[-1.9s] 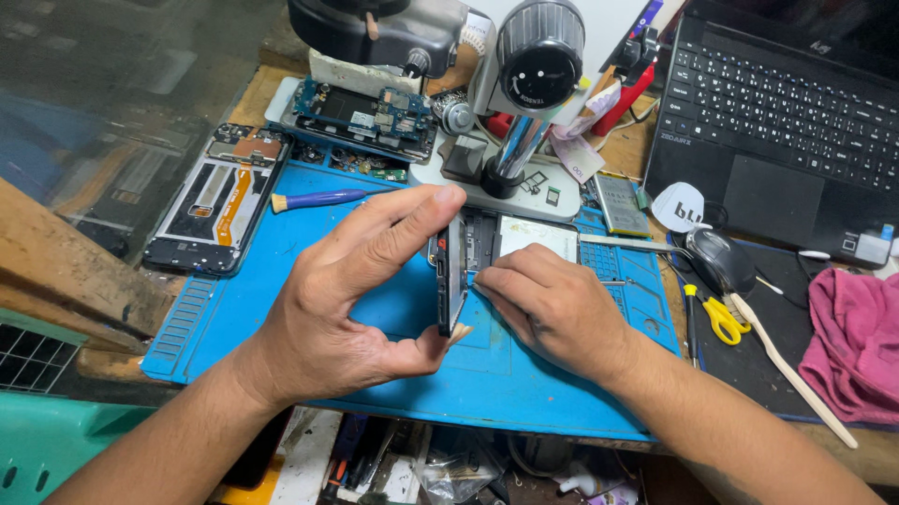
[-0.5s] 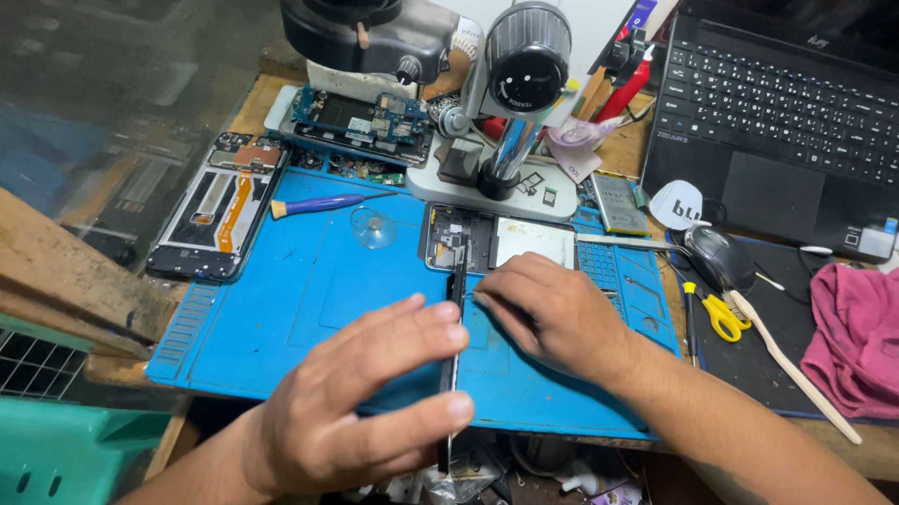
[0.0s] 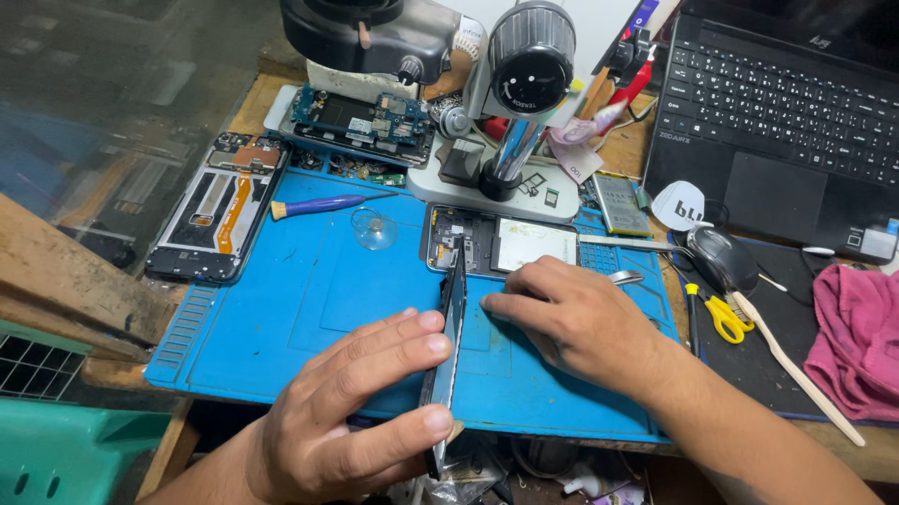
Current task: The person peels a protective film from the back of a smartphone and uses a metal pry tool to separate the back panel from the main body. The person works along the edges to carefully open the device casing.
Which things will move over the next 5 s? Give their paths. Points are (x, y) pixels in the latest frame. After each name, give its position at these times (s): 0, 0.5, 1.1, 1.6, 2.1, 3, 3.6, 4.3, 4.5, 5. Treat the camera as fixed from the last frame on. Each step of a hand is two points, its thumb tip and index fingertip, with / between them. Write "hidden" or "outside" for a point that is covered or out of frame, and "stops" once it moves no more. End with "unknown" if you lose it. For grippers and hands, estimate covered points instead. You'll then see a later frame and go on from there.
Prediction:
black smartphone body: (448, 362) (451, 360) (439, 295) (445, 307) (469, 368) stops
metal pry tool: (622, 278) (624, 287) (615, 286) (616, 281) (621, 290) (615, 292) (651, 277) (623, 290) (623, 296) (525, 305)
left hand: (453, 431)/(444, 410) (460, 419)/(459, 394) (452, 362)/(429, 225) (459, 385)/(436, 255) (451, 446)/(503, 500) (461, 463)/(502, 498) (458, 460)/(484, 476) (466, 440)/(474, 451) (462, 444)/(485, 471) (462, 456)/(485, 474)
right hand: (516, 326)/(487, 302) (493, 306)/(496, 289) (481, 303)/(487, 285) (486, 313)/(486, 295) (488, 302)/(491, 286) (484, 307)/(488, 291) (533, 316)/(507, 289) (494, 320)/(494, 301) (493, 317)/(498, 301) (494, 311)/(500, 302)

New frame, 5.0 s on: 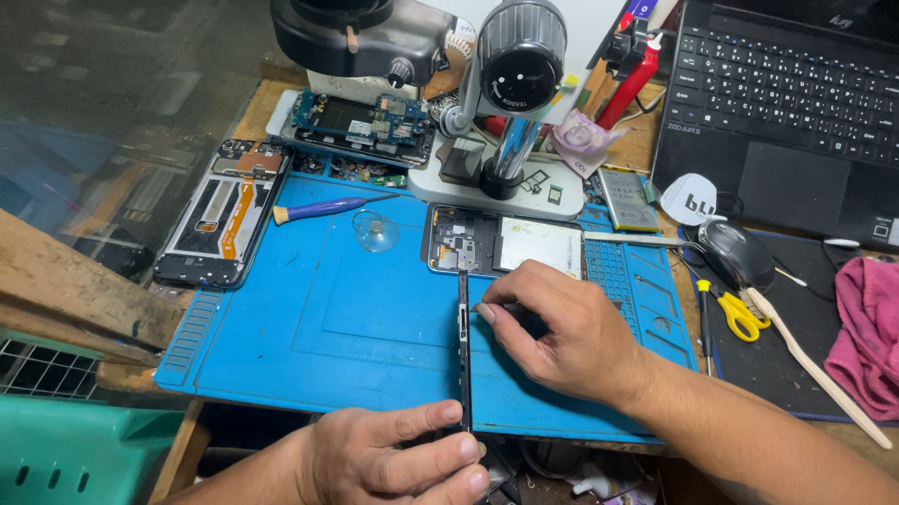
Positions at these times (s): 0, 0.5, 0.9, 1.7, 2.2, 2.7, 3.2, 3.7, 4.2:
black smartphone body: (465, 368) (467, 369) (470, 369) (471, 371) (469, 371) (465, 368) (493, 371) (512, 344) (507, 390)
metal pry tool: (517, 307) (522, 300) (523, 299) (525, 303) (482, 281) (512, 285) (545, 290) (551, 284) (555, 278)
left hand: (457, 458)/(478, 477) (458, 460)/(479, 489) (460, 458)/(483, 485) (456, 464)/(480, 491) (457, 463)/(479, 489) (455, 458)/(477, 480) (480, 449)/(505, 477) (487, 493)/(521, 482) outside/(538, 288)
right hand: (487, 314)/(492, 304) (490, 301)/(492, 292) (491, 302)/(493, 290) (491, 306)/(493, 294) (492, 297)/(494, 281) (495, 344)/(486, 319) (506, 325)/(497, 253) (522, 317)/(518, 277) (520, 305)/(514, 263)

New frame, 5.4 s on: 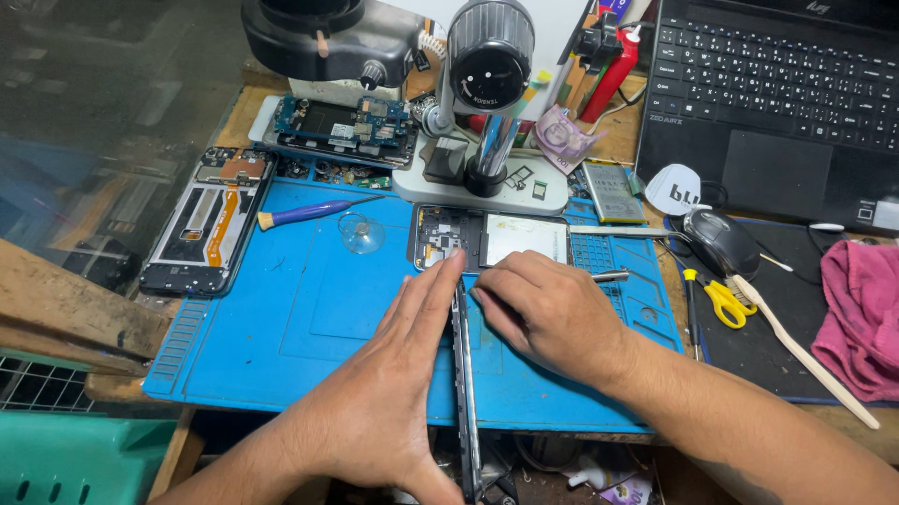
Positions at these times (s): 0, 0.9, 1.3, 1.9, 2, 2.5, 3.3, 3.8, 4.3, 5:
metal pry tool: (608, 276) (606, 278) (608, 290) (628, 251) (633, 261) (625, 273) (627, 272) (631, 294) (528, 279) (524, 282)
left hand: outside/(446, 257) outside/(444, 257) outside/(445, 255) outside/(448, 269) outside/(452, 271) outside/(454, 274) outside/(456, 274) outside/(455, 276) outside/(462, 282) outside/(462, 280)
right hand: (480, 300)/(485, 286) (479, 318)/(480, 301) (486, 339)/(479, 320) (529, 316)/(498, 294) (511, 306)/(502, 285) (487, 292)/(488, 271) (489, 300)/(485, 275) (502, 342)/(487, 318) (491, 281)/(494, 268) (488, 283)/(494, 274)

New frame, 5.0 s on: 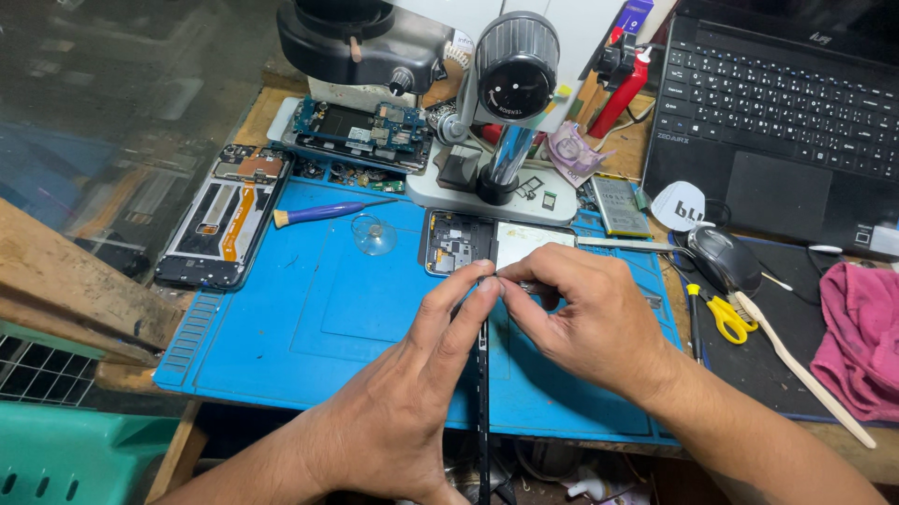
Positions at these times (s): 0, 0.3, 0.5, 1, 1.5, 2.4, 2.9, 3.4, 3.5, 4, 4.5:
metal pry tool: (538, 289) (536, 294) (534, 290) (534, 288) (533, 293) (529, 294) (626, 271) (617, 265) (627, 263) (615, 272) (639, 278)
right hand: (503, 289)/(508, 280) (503, 296)/(510, 287) (502, 291)/(511, 282) (504, 290)/(511, 280) (502, 298)/(508, 286) (502, 298)/(509, 287) (506, 294)/(505, 277) (513, 335)/(503, 312) (514, 310)/(512, 290) (509, 348)/(506, 328) (500, 300)/(504, 283)

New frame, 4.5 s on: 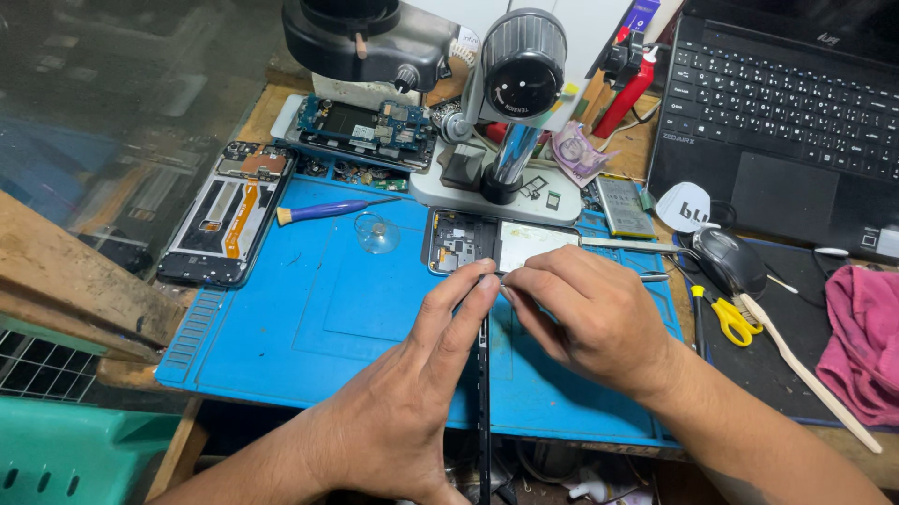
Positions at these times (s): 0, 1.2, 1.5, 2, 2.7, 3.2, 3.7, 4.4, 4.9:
metal pry tool: (652, 278) (659, 317) (657, 308) (653, 294) (648, 275) (651, 273) (651, 276) (657, 302) (655, 319)
left hand: outside/(483, 281) outside/(481, 279) outside/(446, 268) (491, 504)/(428, 266) outside/(483, 270) outside/(486, 272) outside/(486, 276) outside/(484, 273) outside/(480, 270)
right hand: (509, 297)/(514, 281) (521, 353)/(509, 328) (537, 297)/(533, 286) (530, 305)/(531, 293) (502, 287)/(512, 275) (504, 286)/(512, 274) (505, 288)/(512, 271) (505, 315)/(506, 292) (502, 345)/(502, 327)

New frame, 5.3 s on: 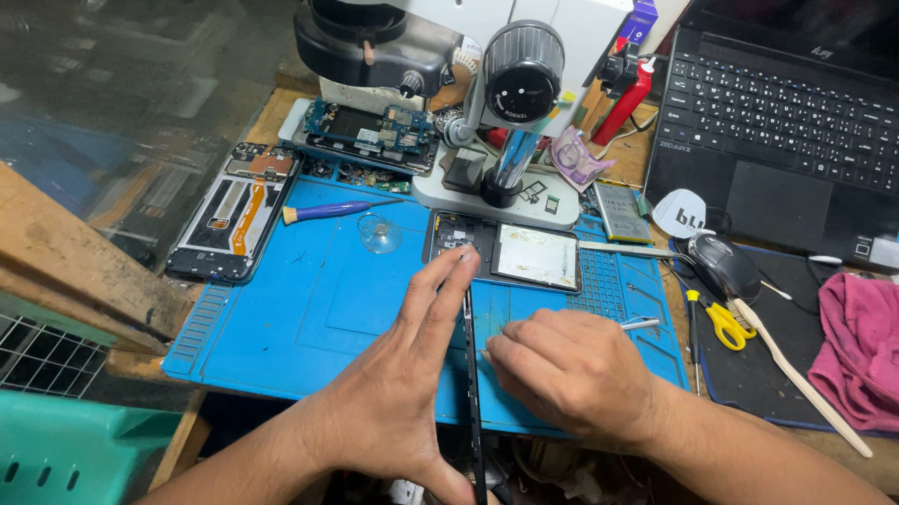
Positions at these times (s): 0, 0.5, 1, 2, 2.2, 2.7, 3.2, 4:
black smartphone body: (473, 379) (465, 367) (475, 384) (474, 386) (472, 384) (471, 379) (464, 327) (475, 302)
metal pry tool: (639, 324) (634, 298) (656, 291) (644, 312) (641, 318) (639, 325) (642, 292) (648, 248)
left hand: outside/(459, 257) (473, 491)/(443, 240) outside/(478, 274) outside/(473, 270) outside/(468, 266) outside/(457, 257) (471, 451)/(450, 196) (477, 414)/(484, 193)
right hand: (501, 371)/(496, 346) (536, 357)/(492, 330) (515, 290)/(519, 273) (503, 325)/(497, 301) (500, 336)/(494, 312) (495, 352)/(494, 335) (522, 329)/(505, 306) (512, 255)/(518, 243)

